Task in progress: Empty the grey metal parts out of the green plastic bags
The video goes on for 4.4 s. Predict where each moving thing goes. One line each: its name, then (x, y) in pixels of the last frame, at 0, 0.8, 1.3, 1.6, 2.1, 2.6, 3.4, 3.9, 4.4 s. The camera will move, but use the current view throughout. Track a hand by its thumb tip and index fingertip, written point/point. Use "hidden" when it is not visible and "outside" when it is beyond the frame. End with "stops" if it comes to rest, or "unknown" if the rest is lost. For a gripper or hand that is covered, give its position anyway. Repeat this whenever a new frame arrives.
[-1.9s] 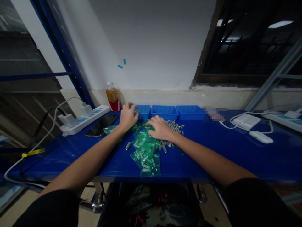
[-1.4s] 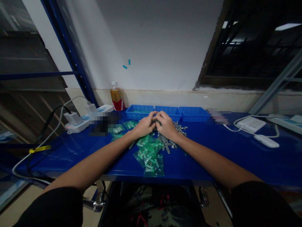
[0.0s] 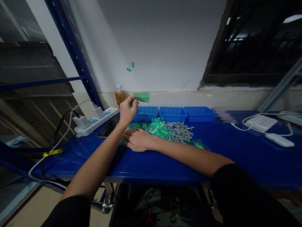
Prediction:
small green plastic bag: (142, 97) (153, 115) (161, 121) (160, 123) (161, 118) (166, 119) (159, 122) (165, 118) (162, 119)
pile of green plastic bags: (153, 130) (161, 138) stops
left hand: (137, 100)/(138, 102) (147, 115)/(150, 112) (159, 120)/(160, 122) (158, 119)/(156, 125) (158, 117)/(157, 118) (162, 129)/(165, 127) (157, 119)/(157, 120) (163, 125)/(165, 123) (157, 117)/(156, 121)
right hand: (122, 144)/(123, 136) (163, 122)/(159, 126) (169, 123)/(163, 120) (167, 125)/(159, 121) (165, 121)/(163, 122) (166, 121)/(166, 124) (163, 126)/(161, 121) (167, 120)/(169, 126) (168, 124)/(160, 118)

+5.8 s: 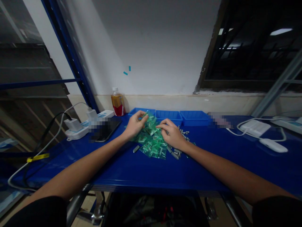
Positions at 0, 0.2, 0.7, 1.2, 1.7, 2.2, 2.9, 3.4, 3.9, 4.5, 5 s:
small green plastic bag: (151, 122) (139, 111) hidden hidden hidden hidden hidden hidden hidden hidden hidden
small green plastic bag: hidden hidden (154, 128) (159, 126) (157, 123) (158, 126) (157, 129) (160, 125) (155, 127) (160, 127) (155, 126)
left hand: (149, 117)/(147, 117) (138, 111)/(138, 109) (151, 128)/(149, 125) (153, 127)/(154, 126) (152, 118)/(155, 126) (154, 125)/(155, 123) (154, 124)/(152, 129) (155, 132)/(158, 129) (150, 119)/(152, 129) (152, 131)/(158, 129) (153, 120)/(153, 129)
right hand: (163, 130)/(154, 128) (161, 131)/(154, 131) (159, 131)/(155, 130) (163, 123)/(162, 133) (163, 125)/(158, 124) (162, 122)/(160, 129) (163, 131)/(156, 128) (162, 124)/(164, 131) (161, 129)/(156, 129) (164, 122)/(163, 131) (161, 129)/(155, 125)

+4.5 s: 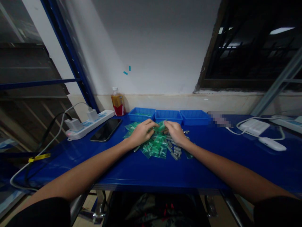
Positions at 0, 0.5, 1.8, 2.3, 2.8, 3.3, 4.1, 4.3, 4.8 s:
small green plastic bag: (161, 127) (155, 126) (156, 125) (162, 122) (157, 122) (155, 123) (156, 124) (157, 124) (161, 126)
left hand: (152, 130)/(158, 128) (153, 119)/(154, 128) (152, 119)/(153, 126) (157, 128)/(161, 124) (157, 125)/(159, 129) (154, 122)/(155, 123) (152, 118)/(155, 127) (154, 120)/(151, 128) (157, 131)/(160, 129)
right hand: (164, 122)/(164, 130) (162, 129)/(156, 125) (163, 129)/(156, 123) (163, 121)/(161, 130) (162, 127)/(157, 125) (161, 127)/(157, 125) (162, 127)/(157, 124) (165, 131)/(156, 125) (165, 121)/(162, 128)

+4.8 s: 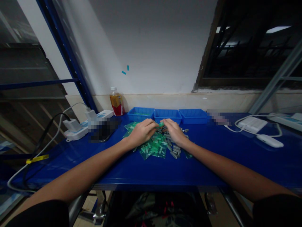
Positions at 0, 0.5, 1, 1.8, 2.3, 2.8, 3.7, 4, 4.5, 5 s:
small green plastic bag: (160, 125) (156, 121) (152, 123) (161, 123) (159, 129) (145, 114) (143, 114) stops
small green plastic bag: hidden hidden hidden hidden hidden hidden (161, 128) (157, 129) (159, 126) (153, 121)
left hand: (156, 130)/(159, 128) (158, 128)/(157, 130) (151, 121)/(151, 129) (156, 124)/(159, 123) (156, 125)/(154, 132) (140, 110)/(141, 116) (155, 123)/(154, 129) (157, 123)/(154, 128) (158, 132)/(160, 131) (151, 116)/(153, 122)
right hand: (164, 120)/(161, 127) (161, 125)/(159, 132) (158, 129)/(153, 127) (162, 125)/(163, 131) (163, 131)/(155, 127) (157, 134)/(155, 127) (161, 128)/(161, 127) (160, 133)/(158, 130) (162, 122)/(164, 131) (161, 128)/(154, 123)

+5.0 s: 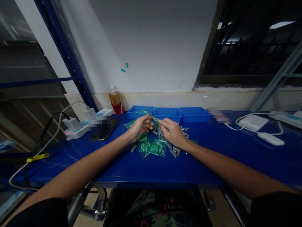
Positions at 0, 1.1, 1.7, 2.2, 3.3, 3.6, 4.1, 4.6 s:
left hand: (150, 114)/(152, 121) (158, 128)/(159, 129) (152, 126)/(158, 121) (154, 119)/(156, 125) (153, 118)/(154, 127) (151, 120)/(152, 125) (157, 130)/(162, 132) (152, 115)/(154, 126)
right hand: (160, 126)/(153, 121) (161, 125)/(156, 126) (164, 118)/(163, 125) (162, 123)/(157, 121) (160, 126)/(154, 124) (160, 128)/(152, 123) (160, 121)/(159, 122) (163, 127)/(157, 127)

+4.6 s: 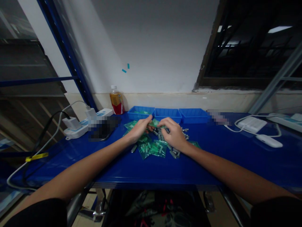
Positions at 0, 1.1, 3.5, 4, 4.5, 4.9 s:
small green plastic bag: (155, 124) (155, 124) (158, 124) (158, 124) (157, 124) (157, 117)
right hand: (163, 128)/(158, 128) (163, 127)/(154, 125) (164, 123)/(163, 122) (164, 123)/(162, 123) (164, 123)/(162, 123) (163, 125)/(160, 124)

